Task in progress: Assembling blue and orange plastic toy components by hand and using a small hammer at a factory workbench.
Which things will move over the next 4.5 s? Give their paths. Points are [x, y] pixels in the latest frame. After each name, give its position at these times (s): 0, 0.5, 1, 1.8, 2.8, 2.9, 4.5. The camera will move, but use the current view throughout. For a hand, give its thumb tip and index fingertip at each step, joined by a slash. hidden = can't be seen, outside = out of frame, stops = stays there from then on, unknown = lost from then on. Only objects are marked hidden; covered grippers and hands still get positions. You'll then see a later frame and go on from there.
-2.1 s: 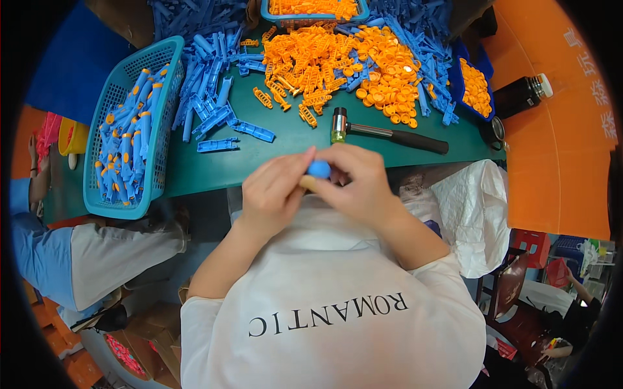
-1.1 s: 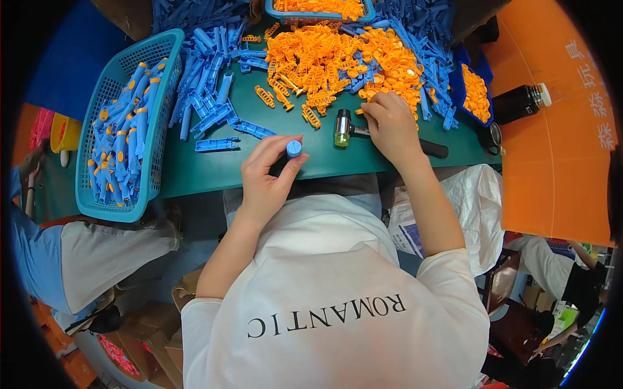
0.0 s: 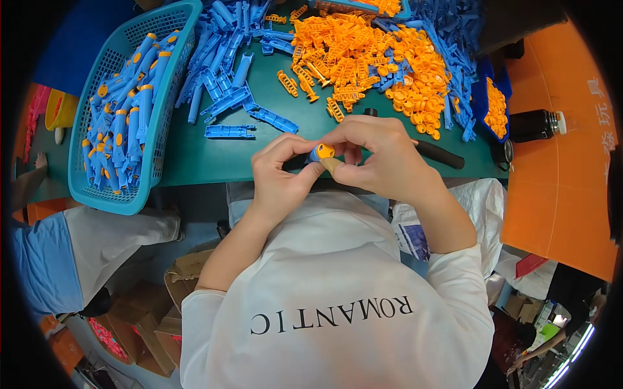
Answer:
small hammer with black handle: [421, 147] [421, 147] [421, 147] [403, 158] [398, 145] [398, 144] [405, 144]
left hand: [323, 163]/[318, 146] [321, 166]/[316, 149] [324, 160]/[316, 145] [326, 156]/[317, 143] [235, 108]/[249, 78] [250, 119]/[268, 98] [264, 131]/[271, 121]
right hand: [330, 163]/[323, 149] [334, 164]/[324, 149] [333, 160]/[325, 136] [357, 155]/[353, 133] [367, 144]/[365, 130] [369, 142]/[369, 126] [297, 142]/[302, 120]

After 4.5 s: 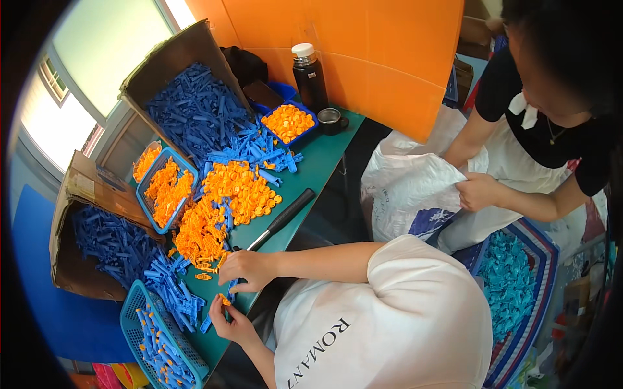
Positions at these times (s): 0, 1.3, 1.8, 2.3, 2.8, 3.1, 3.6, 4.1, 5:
blue half shell: [233, 290] [233, 290] [233, 290] [233, 290] [233, 290] [233, 290] [233, 290] [233, 290] [250, 291]
orange ribbed insert: [225, 301] [227, 309] [222, 309] [223, 309] [225, 306] [227, 302] [245, 306] [243, 282] [238, 291]
left hand: [224, 305]/[218, 298] [225, 306]/[221, 300] [222, 302]/[217, 299] [221, 302]/[216, 299] [225, 302]/[220, 299] [232, 302]/[227, 301] [254, 303]/[244, 301] [248, 300]/[229, 296] [245, 297]/[231, 291]
right hand: [235, 295]/[223, 285] [235, 291]/[224, 284] [231, 292]/[224, 286] [231, 296]/[224, 291] [235, 295]/[232, 289] [238, 280]/[227, 277] [253, 298]/[240, 295] [256, 279]/[247, 279] [249, 286]/[241, 288]

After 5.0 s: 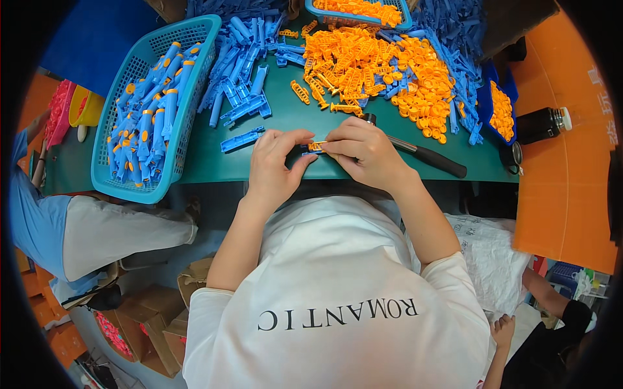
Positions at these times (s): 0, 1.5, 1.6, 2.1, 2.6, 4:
blue half shell: [312, 152] [327, 146] [328, 146] [327, 149] [328, 150] [314, 158]
orange ribbed insert: [317, 146] [325, 145] [325, 145] [322, 147] [323, 148] [318, 160]
blue tube cover: hidden hidden hidden hidden [394, 79] [315, 152]
left hand: [312, 157]/[310, 138] [311, 153]/[316, 143] [311, 154]/[317, 144] [311, 154]/[318, 136] [318, 147]/[318, 128] [305, 165]/[303, 129]
right hand: [332, 155]/[325, 148] [394, 103]/[393, 92] [394, 100]/[391, 88] [392, 100]/[387, 94] [395, 89]/[390, 73] [339, 158]/[334, 149]

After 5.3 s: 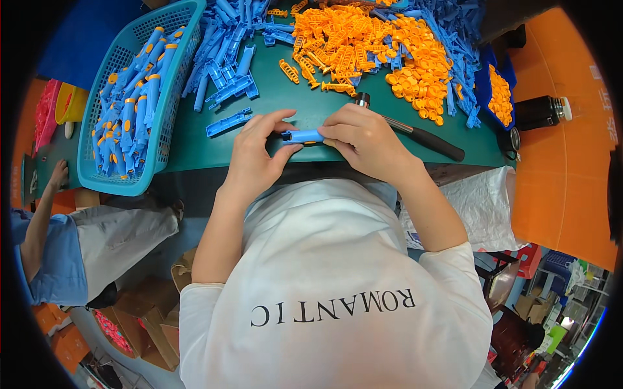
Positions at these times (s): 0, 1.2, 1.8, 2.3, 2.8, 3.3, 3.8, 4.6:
small hammer with black handle: [408, 129] [408, 129] [403, 127] [374, 132] [356, 142] [393, 124] stops
blue half shell: [304, 140] [305, 139] [298, 125] [299, 125] [299, 129] [339, 164] [279, 125] [308, 132]
orange ribbed insert: [309, 143] [308, 142] [298, 129] [299, 129] [301, 132] [293, 133] [285, 135] hidden
blue tube cover: [304, 135] [305, 134] [299, 121] [299, 121] [298, 125] [339, 160] [277, 121] [308, 130]
left hand: [295, 146]/[293, 113] [285, 144]/[295, 133] [285, 138]/[288, 128] [283, 137]/[284, 129] [280, 140]/[271, 119] [302, 167]/[312, 163] [295, 139]/[289, 113] [315, 140]/[308, 118]
right hand: [329, 141]/[322, 133] [329, 138]/[324, 135] [391, 128]/[392, 109] [363, 135]/[345, 111] [344, 141]/[329, 117] [367, 156]/[359, 128] [383, 118]/[387, 103] [383, 102]/[386, 87]

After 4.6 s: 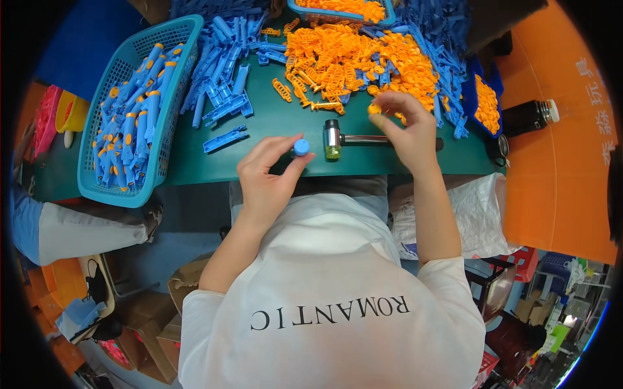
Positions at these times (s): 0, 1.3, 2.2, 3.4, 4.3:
blue half shell: [301, 149] [298, 162] [295, 162] hidden hidden
blue half shell: [226, 139] [226, 139] [226, 139] [270, 144] [267, 152]
blue tube cover: [301, 147] [298, 160] [295, 159] hidden hidden
round orange cap: [374, 110] [304, 159] [301, 158] hidden hidden
orange ribbed insert: [281, 89] [281, 89] [281, 89] [281, 87] [269, 143]
left hand: [308, 156]/[301, 136] [311, 164]/[297, 153] [310, 163]/[297, 152] [287, 154]/[276, 130] [266, 163]/[259, 139]
right hand: [373, 119]/[376, 104] [327, 159]/[334, 122] [368, 151]/[354, 128] [287, 97]/[293, 90] [293, 141]/[281, 135]

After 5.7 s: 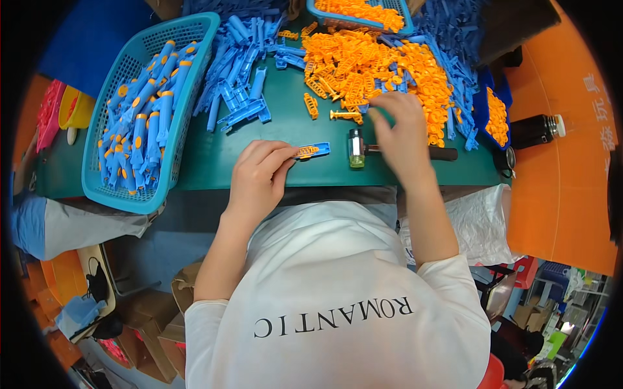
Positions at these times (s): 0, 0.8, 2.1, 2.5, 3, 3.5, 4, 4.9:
small hammer with black handle: [380, 149] [380, 149] [380, 149] [380, 149] [380, 149] [380, 159] [380, 152] [427, 162]
blue tube cover: hidden [390, 91] [306, 147] [307, 148] [311, 146] [311, 145] [305, 139] [311, 154]
left hand: [290, 160]/[296, 151] [322, 149]/[321, 120] [297, 160]/[294, 126] [295, 158]/[293, 126] [297, 161]/[303, 147] [295, 157]/[300, 145] [286, 161]/[280, 141] [315, 171]/[322, 148]
right hand: [374, 116]/[372, 104] [400, 98]/[399, 92] [331, 155]/[327, 144] [331, 155]/[327, 144] [387, 151]/[384, 134] [374, 161]/[369, 148] [369, 155]/[367, 142] [365, 151]/[369, 134]

